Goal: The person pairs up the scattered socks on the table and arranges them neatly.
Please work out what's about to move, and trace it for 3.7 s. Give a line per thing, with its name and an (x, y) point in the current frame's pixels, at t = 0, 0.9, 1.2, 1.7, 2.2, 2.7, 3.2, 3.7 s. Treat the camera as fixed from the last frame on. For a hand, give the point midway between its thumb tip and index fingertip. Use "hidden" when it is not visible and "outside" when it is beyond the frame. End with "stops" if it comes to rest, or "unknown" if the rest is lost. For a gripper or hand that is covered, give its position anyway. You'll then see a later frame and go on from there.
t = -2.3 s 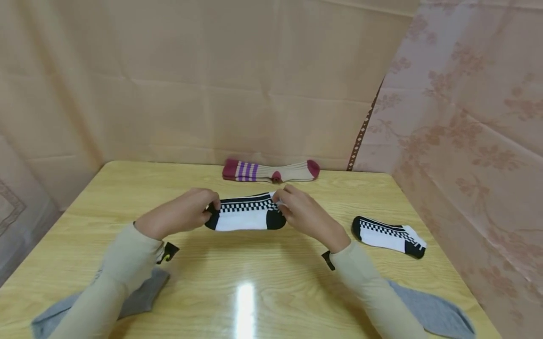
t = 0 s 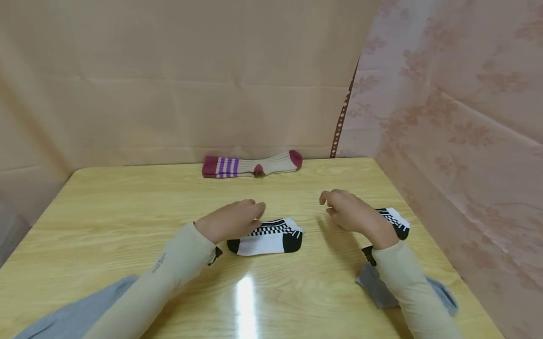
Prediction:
black and white checkered sock: (394, 221) (394, 221) (379, 221) (375, 218) (372, 219) (376, 213) (365, 202) hidden
left hand: (262, 222) (341, 212) (353, 212) (356, 212) (347, 214) (341, 205) (320, 194) unknown
right hand: (326, 207) (377, 201) (383, 202) (390, 205) (386, 210) (391, 202) (379, 187) unknown

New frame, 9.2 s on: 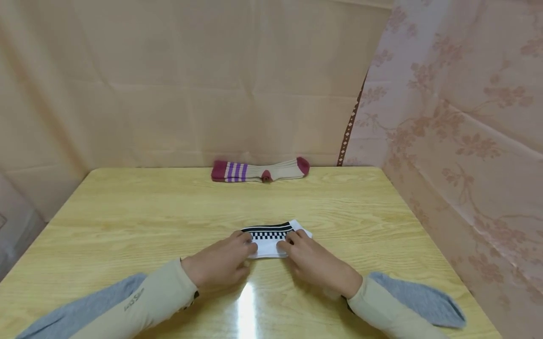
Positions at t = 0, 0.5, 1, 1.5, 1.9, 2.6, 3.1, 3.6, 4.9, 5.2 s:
black and white checkered sock: (270, 239) (269, 234) (268, 230) (267, 226) (267, 221) (266, 208) (263, 197) (263, 189) stops
left hand: (251, 260) (251, 253) (251, 247) (250, 243) (252, 236) (253, 222) (252, 210) (252, 204) (198, 222) (178, 242)
right hand: (284, 252) (283, 247) (283, 242) (282, 237) (281, 230) (279, 217) (276, 204) (274, 198) (235, 228) (214, 237)

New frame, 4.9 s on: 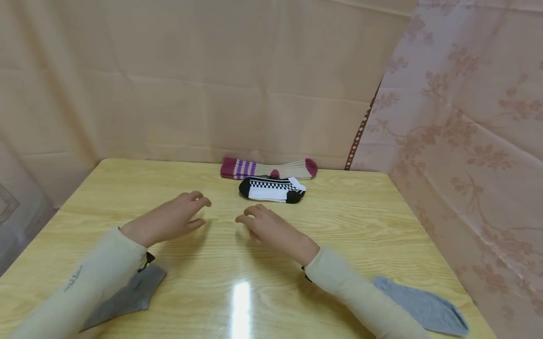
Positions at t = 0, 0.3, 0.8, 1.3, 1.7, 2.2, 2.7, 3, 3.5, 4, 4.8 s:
gray ankle sock: (123, 299) (123, 299) (123, 299) (123, 299) (106, 299) (100, 303) (101, 303) (104, 304) (105, 305) (117, 286) (155, 265)
left hand: (209, 215) (189, 235) (154, 259) (113, 283) (84, 299) (64, 312) (66, 316) (72, 317) (70, 312) (83, 301) (120, 276)
right hand: (245, 224) (225, 232) (195, 245) (169, 256) (165, 269) (164, 274) (162, 281) (147, 285) (150, 281) (169, 260) (204, 245)

